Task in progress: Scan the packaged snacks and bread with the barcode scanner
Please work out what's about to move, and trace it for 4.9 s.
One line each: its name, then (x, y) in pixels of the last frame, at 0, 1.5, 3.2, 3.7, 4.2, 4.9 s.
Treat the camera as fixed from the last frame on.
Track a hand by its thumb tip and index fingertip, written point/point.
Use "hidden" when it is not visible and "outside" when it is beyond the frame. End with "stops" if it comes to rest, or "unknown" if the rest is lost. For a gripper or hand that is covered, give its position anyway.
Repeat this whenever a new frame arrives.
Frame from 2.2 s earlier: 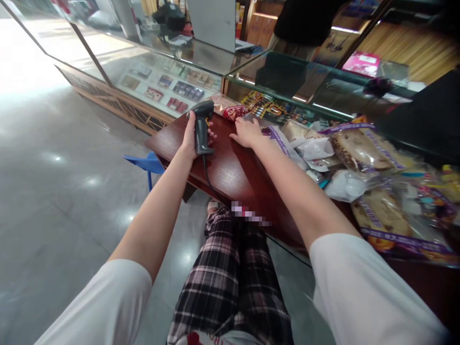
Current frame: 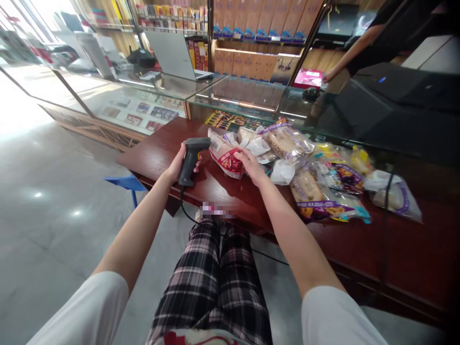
black barcode scanner: (191, 158) (190, 161) (242, 137) (289, 141) (293, 144) (261, 149)
red and clear bread packet: (226, 156) (226, 157) (261, 144) (253, 141) (239, 140) (212, 134)
right hand: (234, 152)/(230, 148) (234, 156)/(232, 151) (236, 155)/(239, 142) (287, 142)/(282, 144) (290, 144)/(284, 144) (257, 154)/(252, 149)

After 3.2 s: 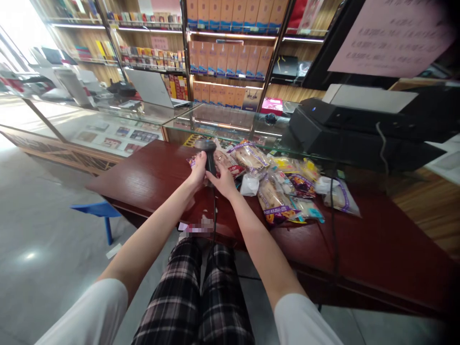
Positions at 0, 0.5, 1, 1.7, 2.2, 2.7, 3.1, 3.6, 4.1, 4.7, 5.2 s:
black barcode scanner: (210, 157) (249, 159) (252, 160) (227, 166) (227, 167) (230, 165) (232, 165) (231, 166) (231, 169) stops
red and clear bread packet: (227, 162) (220, 159) (207, 160) (184, 155) (188, 156) (171, 161) (157, 165) (155, 166) (162, 158) (158, 162) (158, 161)
right hand: (206, 173)/(208, 161) (246, 159)/(244, 161) (249, 161)/(245, 161) (224, 171)/(221, 166) (223, 171)/(221, 169) (228, 169)/(225, 165) (229, 167)/(226, 165) (228, 166)/(225, 165) (229, 169)/(221, 172) (231, 171)/(228, 170) (231, 172)/(228, 169)

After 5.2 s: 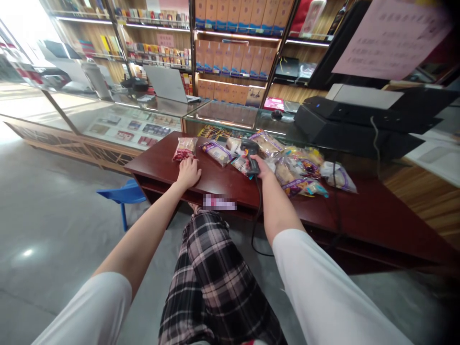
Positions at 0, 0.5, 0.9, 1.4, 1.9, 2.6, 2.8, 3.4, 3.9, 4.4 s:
small purple-trimmed white bread packet: (218, 152) (218, 152) (220, 154) (220, 150) (212, 127) (216, 132) (217, 133) (202, 135) (208, 141) (201, 142)
left hand: (200, 171)/(198, 163) (201, 161)/(202, 154) (213, 146)/(207, 142) (215, 142)/(209, 140) (209, 127)/(202, 128) (212, 133)/(202, 131) (213, 134)/(203, 131) (199, 136)/(188, 123) (216, 146)/(208, 145) (208, 147)/(200, 143)

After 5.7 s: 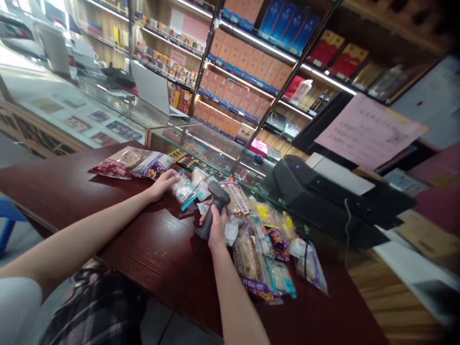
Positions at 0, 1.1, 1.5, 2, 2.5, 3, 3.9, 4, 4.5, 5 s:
black barcode scanner: (213, 207) (197, 212) (199, 211) (201, 212) (202, 212) (216, 208) (209, 210) (208, 210) (204, 210) (204, 211)
clear snack packet with teal stripe: (183, 190) (173, 166) (179, 170) (185, 172) (150, 155) (158, 157) stops
wrapped triangular sandwich: (199, 177) (199, 177) (199, 177) (199, 177) (199, 177) (199, 177) (182, 172) (181, 173) (185, 177) (185, 181)
left hand: (182, 179)/(178, 179) (174, 169)/(171, 169) (179, 174)/(178, 171) (176, 174)/(171, 168) (153, 167)/(154, 158) (182, 196)/(193, 188) (172, 177)/(176, 165) (172, 177)/(174, 170) (177, 178)/(176, 175) (176, 181)/(178, 177)
right hand: (213, 205)/(211, 203) (198, 209)/(195, 209) (199, 207)/(195, 205) (201, 207)/(199, 207) (201, 206)/(198, 206) (213, 203)/(212, 203) (207, 205)/(204, 205) (206, 205)/(204, 205) (202, 207)/(200, 205) (202, 206)/(201, 207)

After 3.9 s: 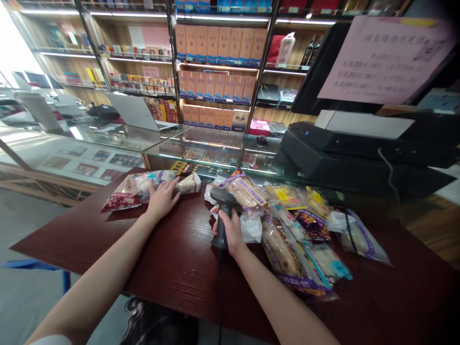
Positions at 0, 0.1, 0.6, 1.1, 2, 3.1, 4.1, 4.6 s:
black barcode scanner: (224, 214) (223, 214) (219, 216) (219, 217) (218, 218) (239, 206) (282, 198) (278, 215)
wrapped triangular sandwich: (188, 183) (187, 184) (191, 187) (192, 190) (161, 164) (144, 169) (148, 167) (150, 167)
left hand: (179, 192)/(178, 178) (178, 192)/(178, 183) (182, 191)/(182, 188) (183, 194)/(184, 190) (152, 178)/(152, 171) (157, 180)/(150, 171) (153, 183)/(153, 174) (159, 183)/(159, 175)
right hand: (219, 210)/(218, 210) (219, 210)/(218, 210) (215, 214)/(213, 211) (214, 213)/(215, 214) (214, 214)/(215, 212) (235, 205)/(236, 204) (279, 193)/(277, 187) (272, 200)/(271, 204)

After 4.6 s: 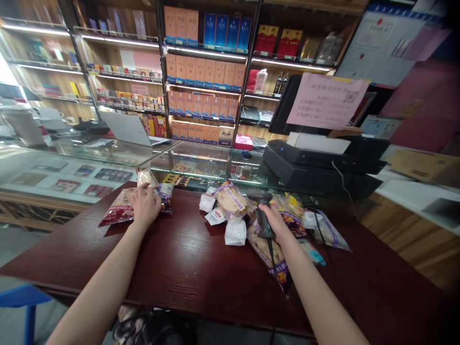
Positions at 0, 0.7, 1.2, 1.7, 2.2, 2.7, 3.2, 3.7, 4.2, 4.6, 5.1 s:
black barcode scanner: (263, 217) (235, 208) (234, 206) (236, 205) (239, 204) (237, 210) (239, 204) stops
purple-trimmed brown bread packet: (231, 199) (231, 199) (231, 199) (211, 198) (212, 198) (207, 200) (207, 200) (202, 195) (194, 186) stops
left hand: (157, 195)/(156, 188) (160, 195)/(160, 189) (204, 221)/(210, 204) (197, 214)/(207, 206) (199, 218)/(201, 215) (200, 213)/(194, 193) (200, 212)/(194, 199) (198, 207)/(190, 195) (189, 199)/(181, 188) (181, 203)/(182, 192) (182, 206)/(186, 197)
right hand: (258, 204)/(257, 208) (229, 207)/(234, 204) (229, 204)/(233, 204) (233, 199)/(231, 205) (234, 198)/(233, 203) (230, 202)/(230, 200) (235, 200)/(230, 199) (233, 202)/(229, 202) (229, 205)/(225, 204) (231, 203)/(228, 203) (231, 204)/(229, 202)

